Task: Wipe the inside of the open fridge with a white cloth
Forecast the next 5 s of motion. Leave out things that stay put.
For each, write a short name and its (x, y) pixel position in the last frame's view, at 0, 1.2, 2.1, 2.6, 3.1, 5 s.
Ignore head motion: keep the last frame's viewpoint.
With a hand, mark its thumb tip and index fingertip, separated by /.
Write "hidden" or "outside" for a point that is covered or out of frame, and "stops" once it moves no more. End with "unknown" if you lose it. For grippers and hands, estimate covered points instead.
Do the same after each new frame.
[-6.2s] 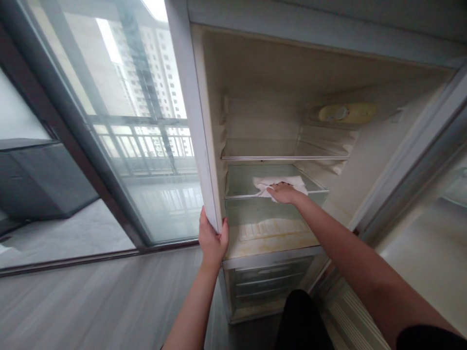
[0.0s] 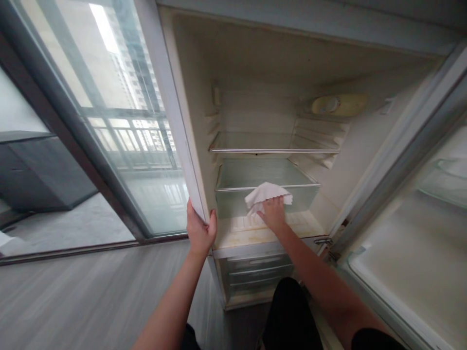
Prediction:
white cloth: (267, 195) (229, 226) (307, 200) (341, 165) hidden hidden
clear plastic crisper drawer: (264, 197) (264, 197) (264, 197) (264, 197) (264, 197) (264, 237)
left hand: (214, 213)/(190, 197) (215, 213)/(189, 198) (215, 212)/(188, 197) (215, 213)/(187, 198) (215, 213)/(188, 198) (240, 251)/(212, 232)
right hand: (258, 211)/(262, 202) (220, 241)/(220, 235) (307, 204)/(306, 203) (323, 177)/(323, 175) unknown

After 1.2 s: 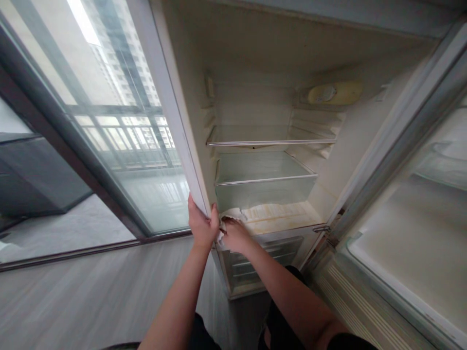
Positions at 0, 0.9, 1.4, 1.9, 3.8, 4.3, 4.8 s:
white cloth: (230, 220) (305, 190) (337, 154) hidden hidden (260, 232) (315, 218)
clear plastic crisper drawer: (264, 190) (264, 190) (264, 190) (264, 190) (265, 227) (268, 227) (266, 222)
left hand: (216, 207)/(189, 193) (216, 207)/(187, 193) (216, 207)/(187, 193) (215, 207)/(187, 193) (243, 242)/(215, 225) (242, 240)/(234, 224) (244, 239)/(233, 224)
right hand: (222, 234)/(222, 229) (305, 194)/(304, 193) (320, 167)/(320, 165) unknown

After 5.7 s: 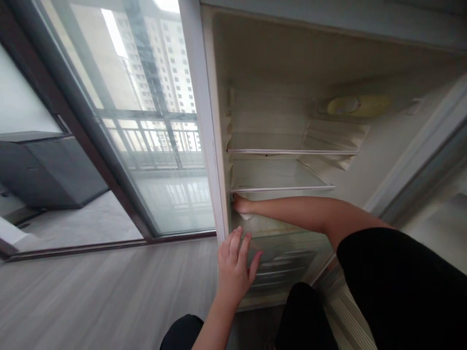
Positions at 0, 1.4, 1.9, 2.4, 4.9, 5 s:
white cloth: (244, 211) hidden hidden hidden hidden (269, 243)
clear plastic crisper drawer: (279, 230) (282, 229) (279, 226) (282, 228) (288, 232) (291, 233)

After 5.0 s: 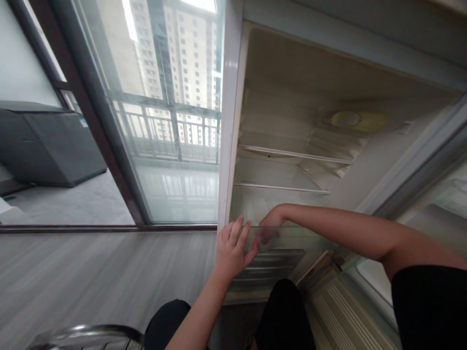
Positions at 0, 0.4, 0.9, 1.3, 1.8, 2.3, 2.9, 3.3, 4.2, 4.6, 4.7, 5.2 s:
white cloth: (264, 236) (310, 232) (284, 210) (253, 229) (244, 182) (257, 169) (302, 177) (295, 184) (281, 293) (273, 324) (271, 331) (286, 349)
clear plastic crisper drawer: (286, 228) (281, 226) (283, 225) (288, 225) (285, 222) (287, 211) (291, 214) (285, 219) (285, 200) stops
left hand: (253, 240)/(251, 223) (252, 240)/(251, 223) (252, 239)/(251, 222) (251, 240)/(249, 223) (249, 240)/(249, 224) (245, 241)/(246, 226) (246, 240)/(248, 224) (267, 249)/(268, 227) (285, 225)/(281, 201) (292, 221)/(283, 204) (303, 248)/(297, 236) outside/(282, 335)
right hand: (264, 247)/(264, 249) (302, 246)/(306, 247) (280, 222)/(278, 219) (246, 216)/(242, 219) (239, 171)/(238, 169) (252, 160)/(252, 162) (301, 174)/(300, 175) (287, 181)/(292, 175) (290, 288)/(282, 278) unknown

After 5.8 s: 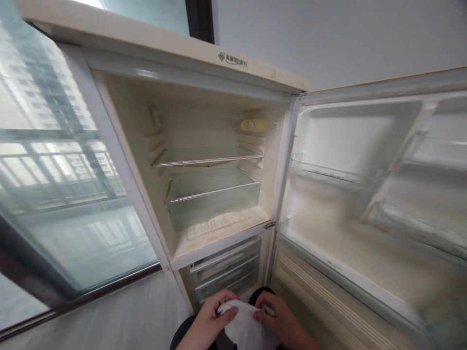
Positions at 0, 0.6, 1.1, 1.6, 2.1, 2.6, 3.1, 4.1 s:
white cloth: (247, 326) (281, 306) (307, 234) (333, 159) (308, 168) (313, 164) (318, 170) (286, 148)
left hand: (238, 306)/(238, 305) (281, 263)/(274, 269) outside/(358, 311) (311, 267)/(306, 244) (320, 260)/(308, 250) (323, 257)/(312, 247) (321, 260)/(308, 249) (315, 260)/(304, 249)
right hand: (254, 315)/(255, 315) (290, 293)/(287, 290) unknown

